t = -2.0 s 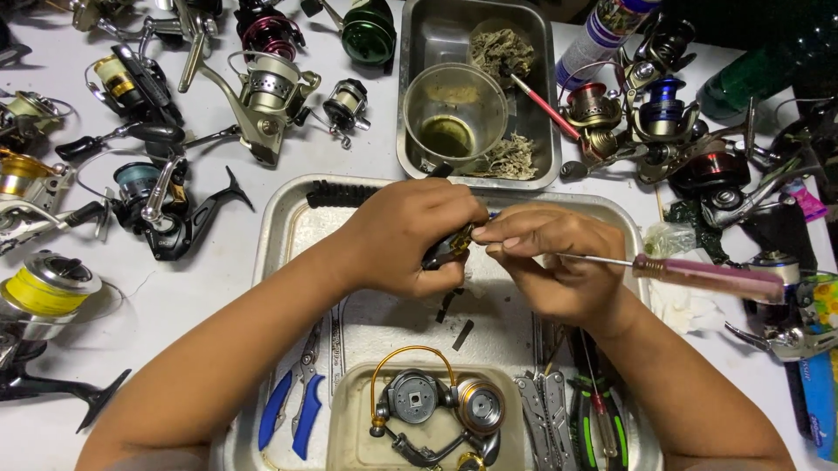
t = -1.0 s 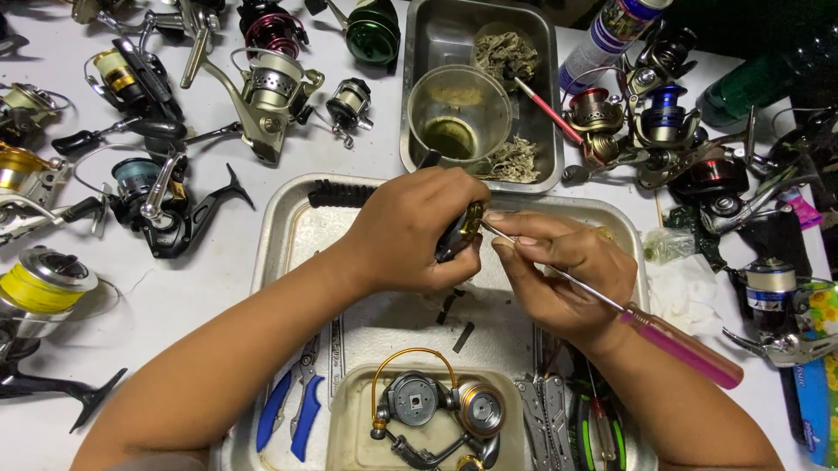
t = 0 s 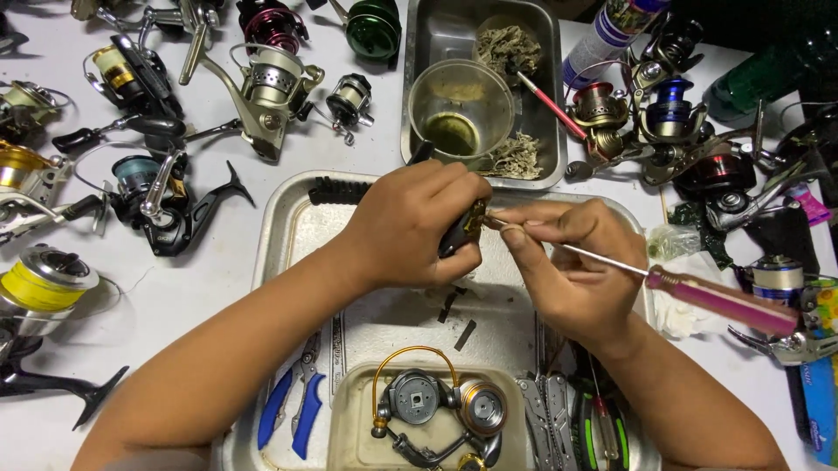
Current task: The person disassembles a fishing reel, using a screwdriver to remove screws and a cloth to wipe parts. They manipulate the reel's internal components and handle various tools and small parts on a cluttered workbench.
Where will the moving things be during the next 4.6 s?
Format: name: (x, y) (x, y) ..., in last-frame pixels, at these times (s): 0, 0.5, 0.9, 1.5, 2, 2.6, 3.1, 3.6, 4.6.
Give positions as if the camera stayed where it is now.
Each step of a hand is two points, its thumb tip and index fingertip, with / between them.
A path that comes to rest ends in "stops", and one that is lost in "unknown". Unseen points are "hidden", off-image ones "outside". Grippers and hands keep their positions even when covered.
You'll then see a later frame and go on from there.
pink-handled screwdriver: (669, 283) (647, 300) (661, 296) (649, 302) (647, 307) (656, 312) (652, 317) (646, 319) (629, 317)
right hand: (503, 227)/(524, 235) (499, 226)/(522, 236) (496, 230)/(518, 243) (492, 228)/(515, 243) (494, 231)/(517, 246) (504, 237)/(531, 254) (492, 240)/(524, 256) (488, 236)/(520, 257) (482, 230)/(511, 251)

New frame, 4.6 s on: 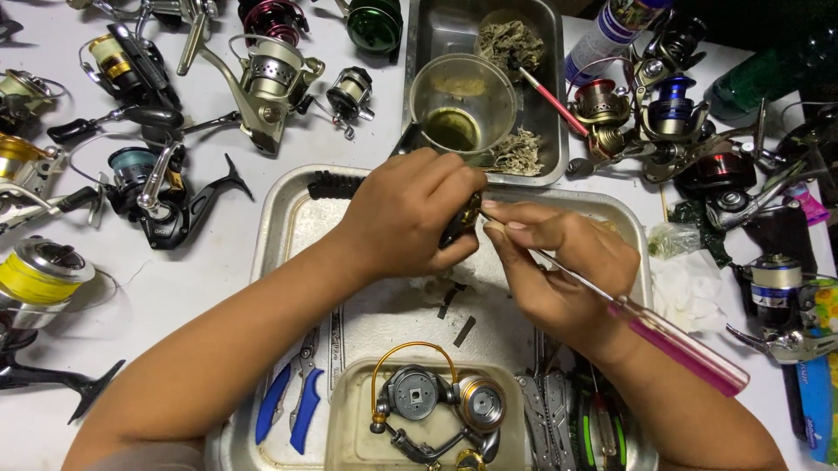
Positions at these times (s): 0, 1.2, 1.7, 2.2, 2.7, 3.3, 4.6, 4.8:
black and gold fishing reel body: (462, 218) (458, 217) (457, 225) (458, 231) (461, 232) (422, 180) (416, 177) (416, 177)
pink-handled screwdriver: (632, 314) (672, 259) (663, 262) (665, 254) (658, 263) (712, 37) (477, 74) (494, 71)
left hand: (486, 233)/(474, 186) (470, 232)/(486, 194) (468, 245)/(489, 204) (468, 249)/(491, 208) (469, 249)/(485, 212) (444, 193)/(451, 166) (440, 188)/(444, 162) (438, 190)/(443, 165)
right hand: (484, 225)/(514, 247) (507, 215)/(534, 219) (499, 237)/(524, 236) (496, 238)/(518, 237) (489, 241)/(514, 240) (562, 70)/(570, 37) (450, 93)/(455, 91) (470, 99)/(465, 91)

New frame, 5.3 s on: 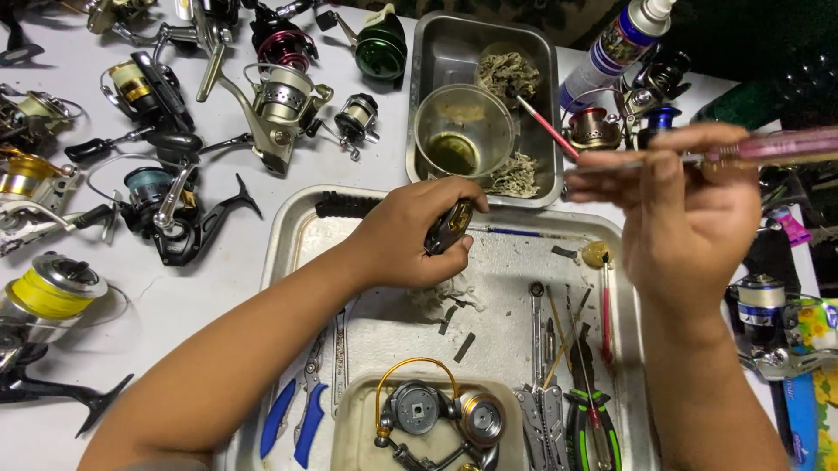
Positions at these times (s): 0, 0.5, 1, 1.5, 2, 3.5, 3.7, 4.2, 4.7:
black and gold fishing reel body: (449, 226) (455, 237) (457, 239) (464, 246) (465, 244) (416, 184) (417, 186) (433, 200) (433, 201)
pink-handled screwdriver: (725, 154) (648, 210) (653, 217) (656, 246) (665, 256) (495, 116) (503, 107) (643, 160) (620, 177)
left hand: (463, 245)/(484, 212) (468, 254)/(490, 220) (469, 256)/(492, 223) (472, 263)/(492, 225) (477, 260)/(489, 219) (436, 194)/(437, 169) (437, 194)/(440, 171) (454, 213)/(458, 187) (456, 215)/(458, 187)
right hand: (664, 151)/(656, 147) (590, 217)/(589, 208) (566, 222)/(585, 210) (510, 246)/(522, 239) (521, 245)/(536, 240) (457, 131)/(465, 131) (461, 123)/(468, 115) (581, 153)/(612, 137) (554, 176)/(586, 158)

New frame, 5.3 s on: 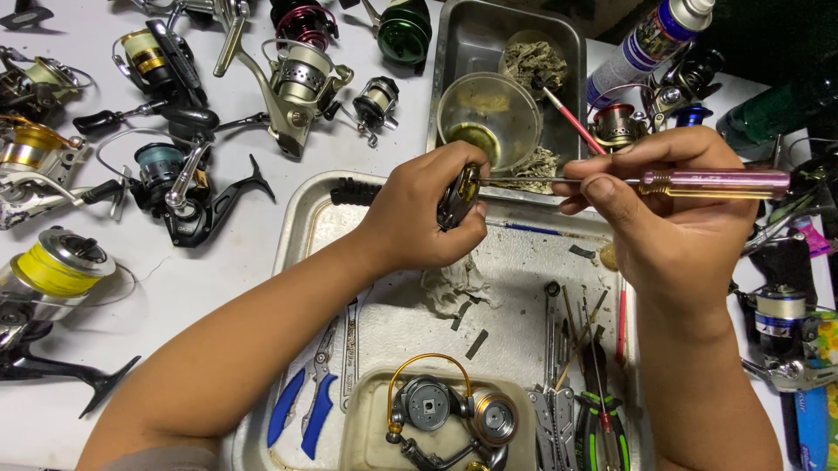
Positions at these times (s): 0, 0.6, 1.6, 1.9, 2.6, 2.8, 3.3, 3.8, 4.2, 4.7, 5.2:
black and gold fishing reel body: (458, 196) (456, 193) (454, 186) (455, 187) (456, 192) (457, 191) (456, 192) (462, 205) (469, 225) (468, 230) (467, 234)
pink-handled screwdriver: (663, 183) (702, 141) (639, 95) (697, 142) (662, 164) (662, 165) (662, 170) (673, 195) (682, 226) (678, 253) (675, 254)
left hand: (477, 213)/(487, 181) (479, 208)/(483, 182) (473, 200)/(479, 176) (477, 203)/(482, 176) (478, 205)/(484, 173) (480, 205)/(483, 173) (478, 206)/(483, 175) (480, 219)/(493, 184) (485, 246)/(506, 208) (484, 251)/(506, 218) (482, 255)/(504, 227)
right hand: (589, 177)/(624, 161) (628, 112)/(667, 108) (578, 96)/(589, 88) (634, 137)/(651, 127) (595, 157)/(620, 145) (597, 157)/(618, 149) (598, 162)/(621, 151) (532, 206)/(541, 185) (513, 223)/(523, 210) (508, 241)/(525, 229) (507, 246)/(522, 237)

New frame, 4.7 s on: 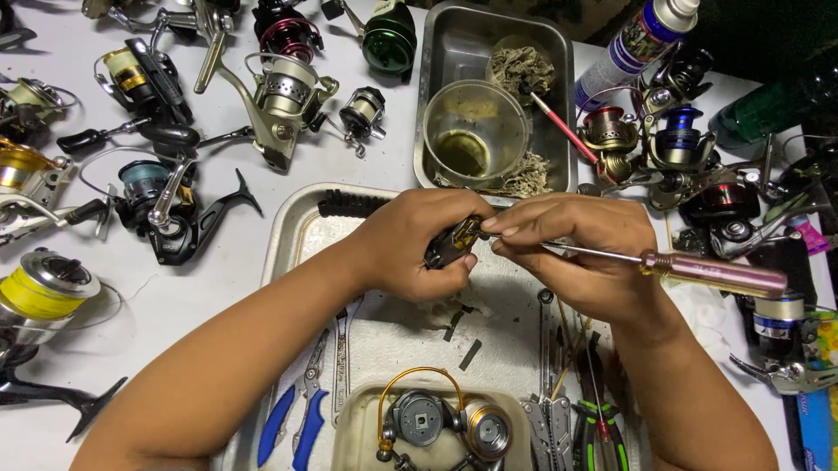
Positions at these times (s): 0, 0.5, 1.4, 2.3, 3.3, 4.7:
pink-handled screwdriver: (663, 264) (659, 265) (659, 263) (665, 233) (652, 264) (656, 283)
left hand: (470, 263)/(492, 229) (468, 267)/(489, 238) (468, 279)/(486, 254) (467, 275)/(485, 245) (458, 274)/(475, 246) (462, 281)/(487, 254)
right hand: (492, 253)/(508, 241) (491, 259)/(505, 250) (502, 265)/(522, 266) (501, 258)/(518, 247) (495, 268)/(505, 258) (496, 274)/(509, 269)

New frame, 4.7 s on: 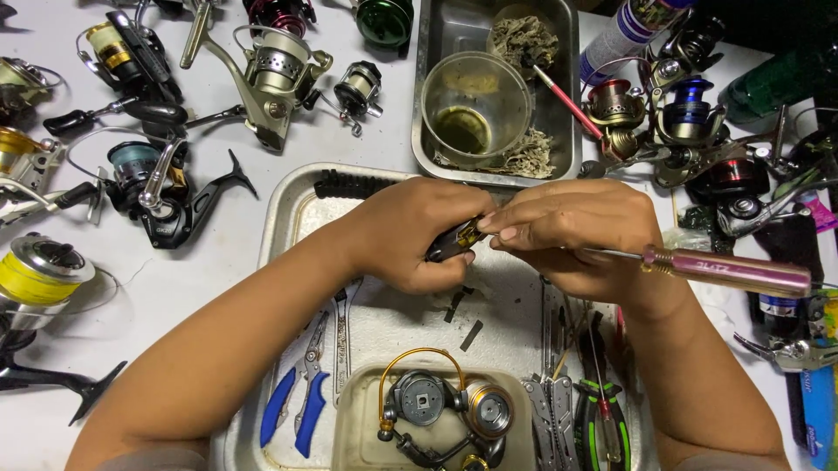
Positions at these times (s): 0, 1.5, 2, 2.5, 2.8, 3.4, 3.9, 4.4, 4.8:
black and gold fishing reel body: (456, 239) (453, 226) (453, 227) (453, 230) (453, 231) (452, 223) stops
pink-handled screwdriver: (664, 260) (671, 254) (671, 245) (666, 243) (665, 246) (661, 231) (668, 254) (662, 259) (672, 247)
left hand: (462, 262)/(487, 235) (467, 248)/(486, 216) (465, 248)/(488, 216) (459, 254)/(479, 222) (457, 253)/(477, 222) (461, 243)/(480, 212) (459, 247)/(480, 218) (459, 245)/(480, 212) (464, 243)/(481, 211)
right hand: (497, 254)/(510, 248) (499, 236)/(520, 234) (492, 231)/(524, 235) (490, 240)/(517, 242) (490, 240)/(521, 246) (489, 229)/(519, 229) (495, 241)/(519, 243) (488, 245)/(518, 245) (493, 230)/(527, 232)

